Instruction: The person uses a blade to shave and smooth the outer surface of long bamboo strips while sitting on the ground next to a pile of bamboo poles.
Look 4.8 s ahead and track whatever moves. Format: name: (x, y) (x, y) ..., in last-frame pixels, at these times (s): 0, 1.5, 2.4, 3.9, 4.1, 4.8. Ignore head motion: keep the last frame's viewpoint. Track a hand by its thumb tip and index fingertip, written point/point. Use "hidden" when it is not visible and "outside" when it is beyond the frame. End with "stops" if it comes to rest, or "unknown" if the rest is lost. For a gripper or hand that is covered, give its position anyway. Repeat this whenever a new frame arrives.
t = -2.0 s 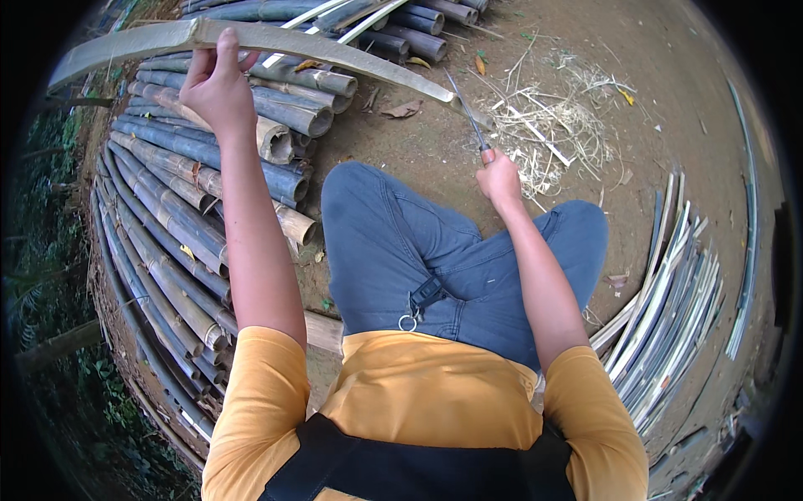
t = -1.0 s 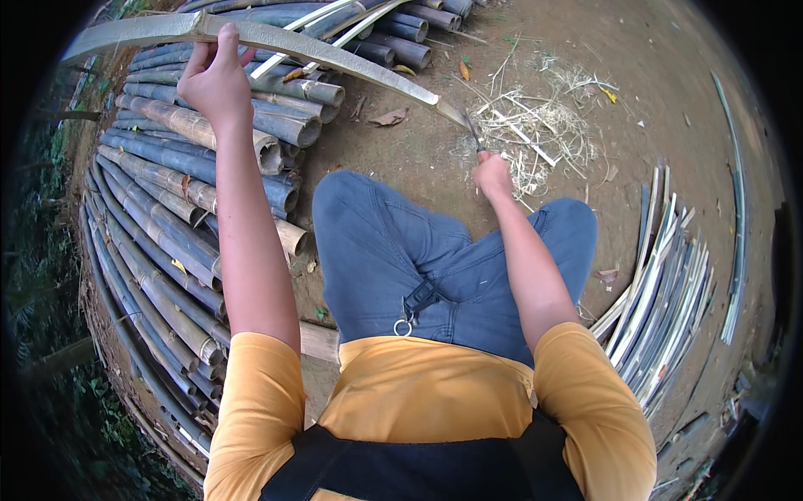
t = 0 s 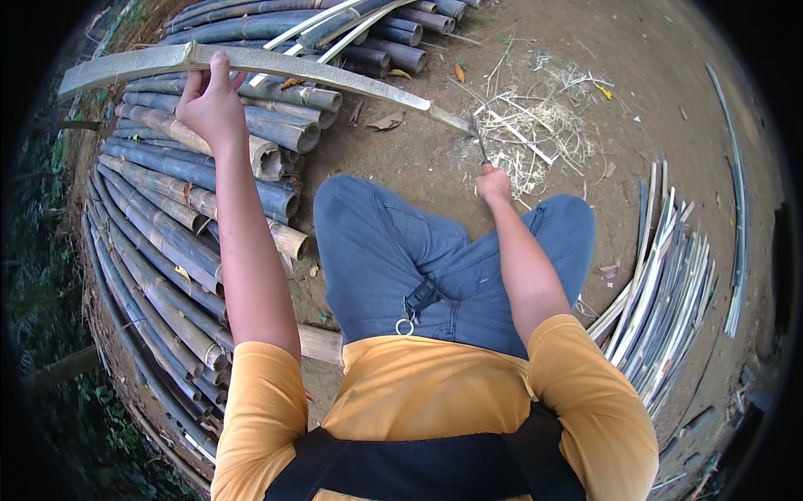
long bamboo strip: (279, 64) (284, 62) (219, 99) (321, 92) (332, 91) (369, 68)
knife with reddish wooden handle: (483, 150) (496, 147) (454, 148) (470, 153) (472, 155) (493, 157)
left hand: (218, 53)/(222, 50) (220, 59)/(225, 52) (225, 68)/(227, 74) (233, 56)/(246, 65) (243, 46)/(257, 57) (250, 30)/(256, 38)
right hand: (484, 168)/(491, 175) (485, 166)/(488, 170) (462, 187)/(465, 181) (470, 183)/(477, 183) stops

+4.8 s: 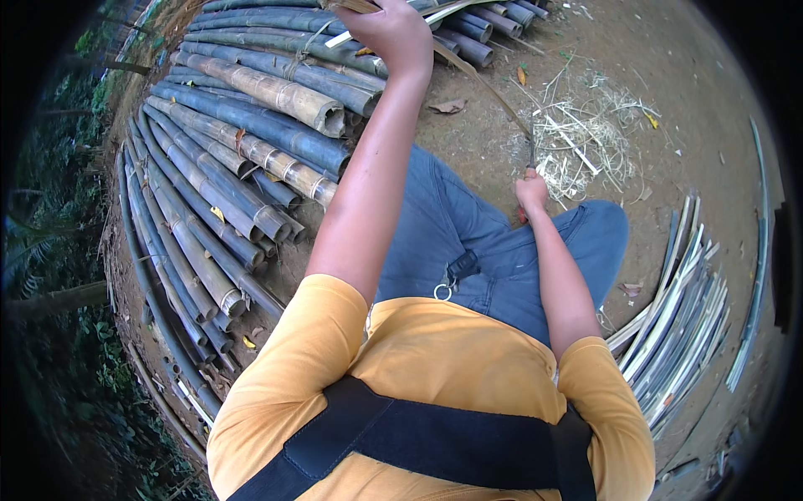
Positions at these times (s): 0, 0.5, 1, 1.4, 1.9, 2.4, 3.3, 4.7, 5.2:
long bamboo strip: (439, 49) (353, 13) (344, 20) (424, 74) (424, 77) (425, 78) (419, 67) (378, 53) (385, 47)
knife with reddish wooden handle: (532, 155) (529, 164) (531, 164) (492, 170) (492, 170) (492, 170) (492, 170) (521, 166) (524, 166)
left hand: outside/(342, 6) outside (346, 3)/(346, 14) (353, 2)/(352, 9) (356, 1)/(358, 12) (354, 2)/(359, 11) (347, 4)/(350, 12) (323, 10)/(313, 18) (332, 2)/(320, 14)
right hand: (512, 179)/(513, 182) (513, 189)/(525, 185) (513, 192)/(523, 186) (421, 181)/(388, 158) (414, 192)/(367, 173) (416, 194)/(365, 178) (413, 204)/(365, 182) (512, 194)/(520, 191) (510, 188)/(515, 191)

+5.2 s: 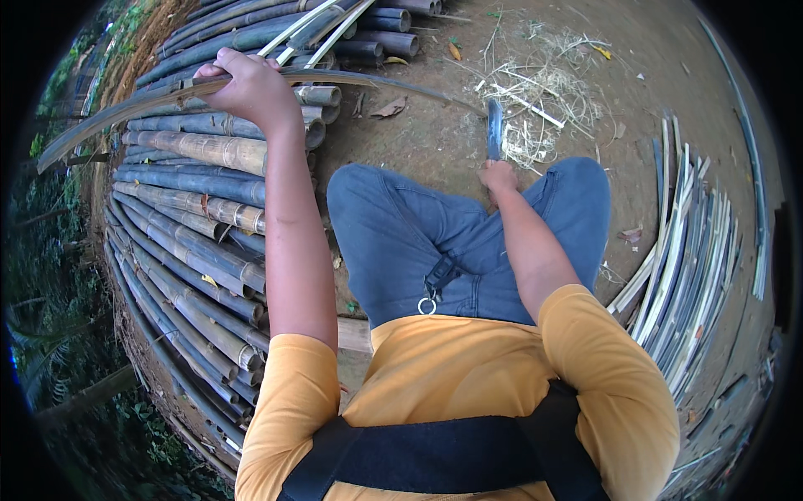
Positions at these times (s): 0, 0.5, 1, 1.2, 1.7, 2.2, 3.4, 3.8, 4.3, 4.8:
long bamboo strip: (295, 75) (299, 83) (313, 72) (298, 79) (300, 79) (294, 90) (289, 94) (285, 98) (291, 98) (284, 107)
knife with reddish wooden handle: (494, 142) (501, 118) (473, 130) (460, 129) (468, 127) (466, 128) (472, 130) (463, 127) (478, 137) (474, 136)
left hand: (224, 50)/(218, 67) (228, 58)/(225, 68) (231, 52)/(227, 58) (226, 56)/(223, 61) (220, 63)/(214, 74) (213, 74)/(206, 84) (212, 83)/(206, 92) (214, 86)/(207, 98) (208, 92)/(202, 102) (205, 102)/(202, 112)
right hand: (486, 167)/(493, 169) (491, 143)/(494, 147) (469, 159)/(478, 167) (466, 163)/(471, 166) (465, 156)/(471, 157) (473, 156)/(476, 159) (465, 154)/(469, 154) (470, 154)/(473, 156) (476, 154)/(477, 162) (476, 155)/(477, 164)

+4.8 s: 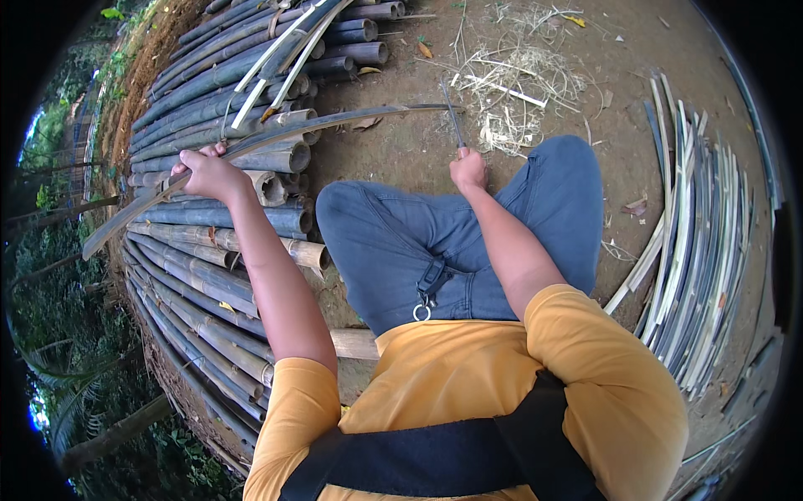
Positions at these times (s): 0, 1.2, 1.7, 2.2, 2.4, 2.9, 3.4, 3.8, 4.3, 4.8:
long bamboo strip: (257, 140) (244, 121) (219, 117) (244, 131) (247, 126) (251, 115) (249, 135) (254, 143) (258, 142) (266, 155)
knife with reddish wooden handle: (457, 132) (487, 105) (495, 105) (494, 106) (495, 108) (480, 113) (446, 127) (475, 126) stops
left hand: (185, 149)/(184, 159) (214, 104)/(194, 120) (247, 106)/(191, 110) (288, 121)/(245, 124) (283, 125)/(264, 119) (331, 99)/(304, 96) (329, 111)/(316, 111) (326, 119)/(315, 121) (315, 118)/(306, 126) (309, 132)/(302, 137)
right hand: (463, 150)/(467, 159) (485, 135)/(491, 136) (487, 133)/(492, 133) (484, 134)/(490, 134) (485, 135)/(490, 135) (478, 142)/(484, 144) (463, 153)/(469, 152) (474, 145)/(479, 148) stops

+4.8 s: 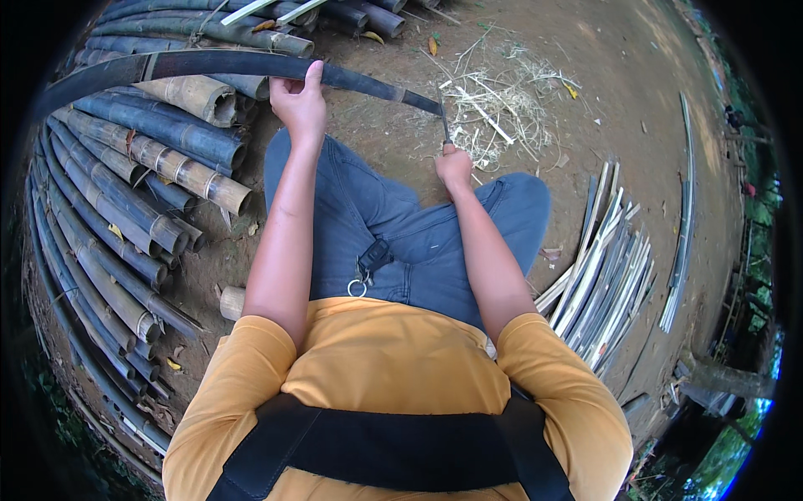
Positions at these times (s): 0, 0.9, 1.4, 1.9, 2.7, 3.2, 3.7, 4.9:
long bamboo strip: (257, 63) (261, 50) (290, 38) (260, 86) (246, 87) (243, 98) (246, 78) (252, 67)
knife with reddish wooden handle: (445, 130) (455, 130) (461, 125) (436, 134) (432, 129) (394, 112) (438, 119) (437, 112)
left hand: (317, 62)/(304, 63) (340, 61)/(324, 59) (380, 67)/(363, 57) (361, 94)/(343, 86) (332, 84)/(316, 81) (298, 88)/(284, 90) (309, 76)/(294, 77) (312, 69)/(299, 64)
right hand: (444, 149)/(444, 155) (449, 149)/(451, 152) (449, 152)/(453, 156) (440, 168)/(441, 169) (437, 151)/(442, 156) (409, 137)/(415, 140) (442, 137)/(446, 143) (447, 130)/(449, 134)

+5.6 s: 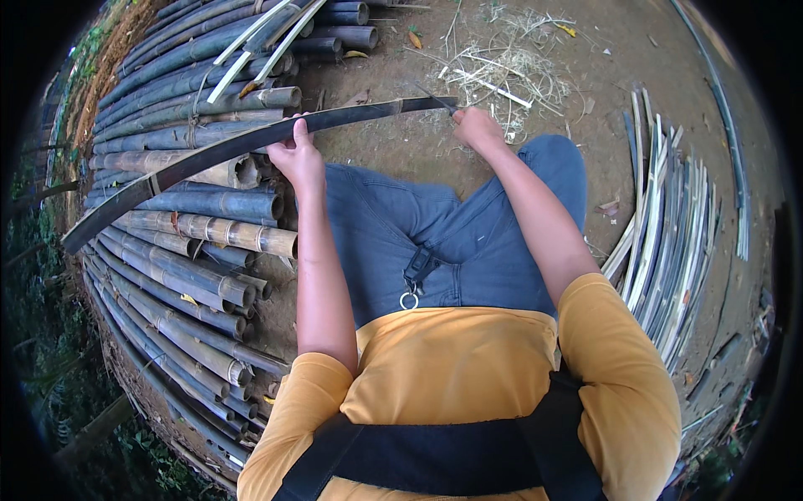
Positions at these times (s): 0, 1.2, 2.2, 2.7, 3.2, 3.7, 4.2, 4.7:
long bamboo strip: (248, 139) (248, 147) (237, 122) (206, 97) (171, 106) (204, 110) (297, 83) outside
knife with reddish wooden handle: (445, 106) (469, 111) (479, 83) (475, 98) (466, 114) (451, 163) (450, 175) (450, 175)
left hand: (299, 120)/(286, 117) (295, 125)/(281, 127) (299, 100)/(291, 102) (274, 79)/(260, 77) (220, 81)/(206, 85) (219, 93)/(205, 98) (291, 74)/(285, 75) (473, 111)/(473, 102)
right hand: (454, 120)/(463, 124) (477, 123)/(487, 126) (497, 105)/(498, 96) (471, 122)/(481, 113) (461, 143)/(473, 127) (436, 176)/(453, 163) (503, 53)/(497, 52) unknown

